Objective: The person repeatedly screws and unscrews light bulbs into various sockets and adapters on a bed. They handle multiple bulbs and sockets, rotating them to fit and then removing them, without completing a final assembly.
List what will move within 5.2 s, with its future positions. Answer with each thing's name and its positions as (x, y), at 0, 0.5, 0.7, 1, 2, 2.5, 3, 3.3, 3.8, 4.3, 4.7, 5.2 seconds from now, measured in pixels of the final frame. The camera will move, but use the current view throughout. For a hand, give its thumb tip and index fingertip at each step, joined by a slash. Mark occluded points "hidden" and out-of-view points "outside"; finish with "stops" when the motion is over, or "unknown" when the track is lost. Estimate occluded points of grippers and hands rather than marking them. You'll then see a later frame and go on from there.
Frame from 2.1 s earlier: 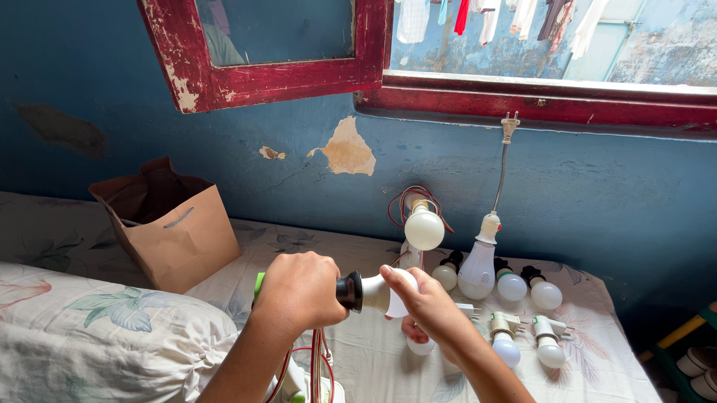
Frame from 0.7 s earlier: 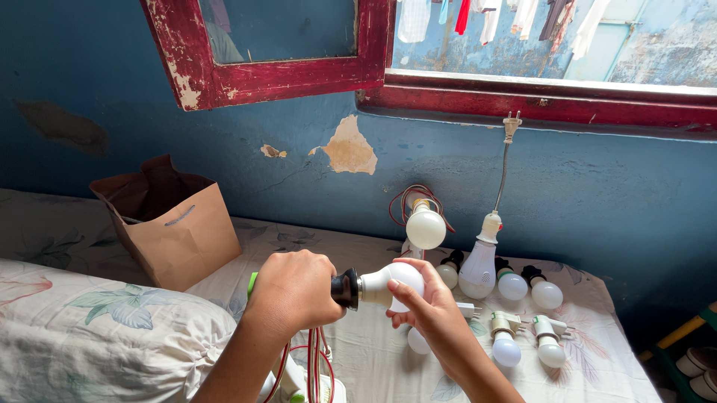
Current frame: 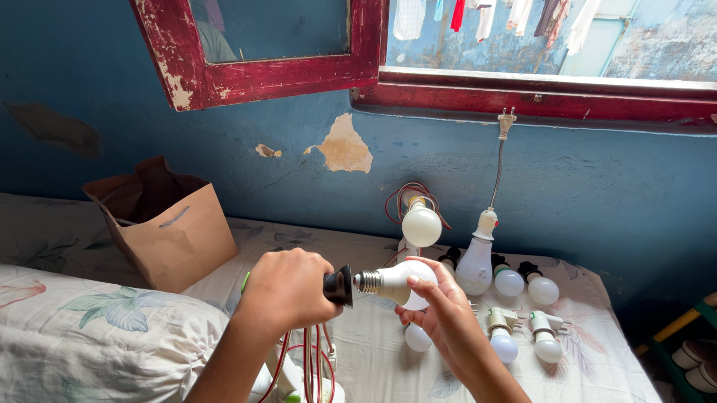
white LED bulb: (401, 284) (393, 292) (392, 297) (387, 299) (396, 294) (395, 291) (392, 293) (391, 288) (385, 287) (393, 275) (397, 269) (391, 274)
gooseneck lamp with black socket and red cord: (335, 287) (331, 284) (331, 282) (329, 277) (318, 273) (308, 271) (315, 269) (325, 270) (323, 266) (331, 269) (339, 275) (340, 280)
left hand: (330, 308)/(326, 290) (331, 304)/(327, 297) (333, 301)/(329, 291) (332, 297)/(327, 286) (321, 292)/(311, 272) (317, 287)/(313, 267) (322, 286)/(303, 269) (332, 287)/(310, 273) (333, 282)/(312, 274) (340, 287)/(312, 279) (349, 292)/(322, 281) (345, 298)/(321, 289)
right hand: (412, 276)/(404, 262) (408, 281)/(395, 275) (408, 287)/(389, 283) (406, 284)/(377, 287) (416, 282)/(374, 280) (418, 280)/(372, 278) (413, 281)/(373, 279) (411, 276)/(385, 275) (400, 279)/(386, 270) (400, 268)/(398, 254) (394, 271)/(404, 243) (384, 293)/(398, 242)

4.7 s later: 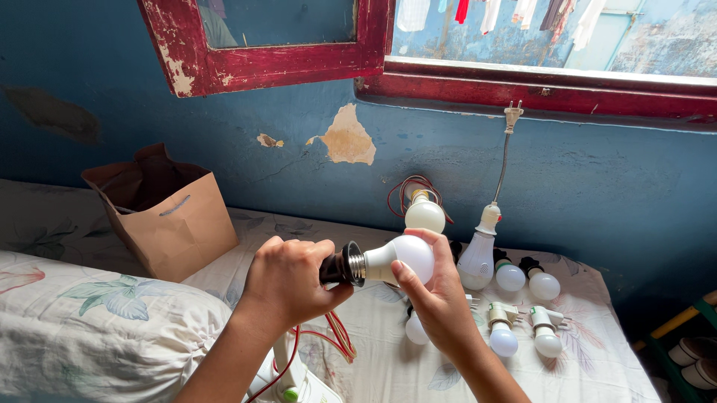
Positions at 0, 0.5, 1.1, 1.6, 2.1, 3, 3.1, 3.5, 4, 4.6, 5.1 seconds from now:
white LED bulb: (398, 262) (392, 266) (388, 274) (390, 277) stops
left hand: (349, 284)/(322, 272) (345, 290)/(321, 280) (341, 294)/(323, 279) (341, 296)/(320, 279) (343, 297)/(322, 279) (339, 295)/(319, 279) stops
right hand: (395, 263)/(405, 236) (385, 285)/(400, 234) (378, 299)/(387, 243) (380, 279)/(395, 256) (376, 289)/(400, 239) (376, 305)/(381, 262) (376, 300)/(382, 262) (378, 314)/(393, 239) (373, 312)/(394, 245) (382, 326)/(395, 234) (378, 316)/(387, 254)

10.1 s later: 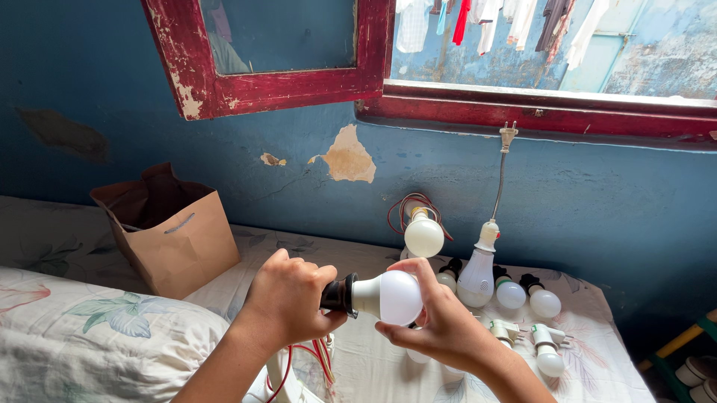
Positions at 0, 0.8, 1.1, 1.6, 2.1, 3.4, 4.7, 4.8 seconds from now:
right hand: (379, 330)/(390, 268) (381, 325)/(397, 267) (377, 329)/(393, 271) (377, 332)/(395, 263) (381, 335)/(385, 282) (378, 331)/(391, 265) (381, 328)/(390, 256) (379, 329)/(377, 274)

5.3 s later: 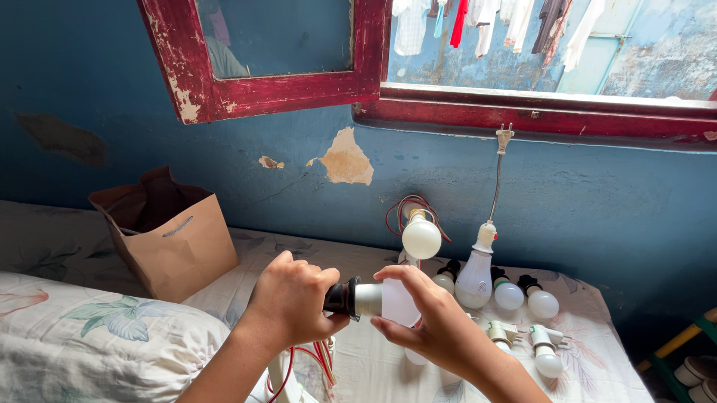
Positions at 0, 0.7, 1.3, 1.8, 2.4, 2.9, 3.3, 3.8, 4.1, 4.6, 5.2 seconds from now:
right hand: (374, 326)/(377, 278) (377, 335)/(378, 280) (374, 338)/(385, 266) (377, 334)/(376, 282) (382, 344)/(384, 254) (380, 336)/(371, 282) (383, 347)/(378, 265) (380, 338)/(376, 277) (379, 337)/(381, 277) (377, 337)/(373, 282) (374, 353)/(385, 248)

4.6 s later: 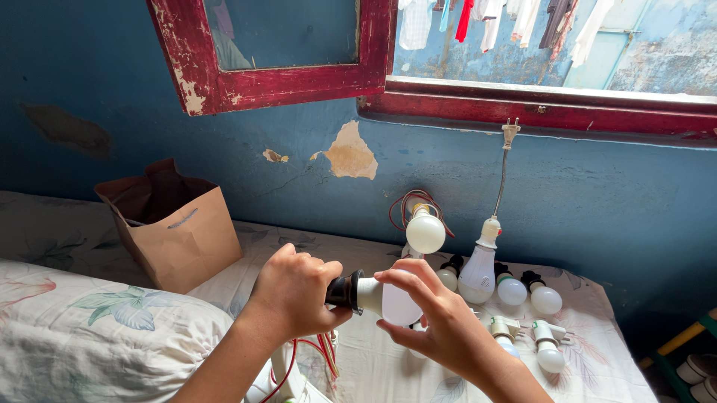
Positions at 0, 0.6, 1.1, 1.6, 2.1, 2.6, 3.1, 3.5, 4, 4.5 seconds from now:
right hand: (380, 331)/(377, 276) (377, 347)/(389, 243) (386, 330)/(381, 272) (380, 331)/(378, 248) (379, 330)/(374, 276) (374, 330)/(368, 267) (377, 329)/(373, 278) (375, 328)/(371, 277) stops

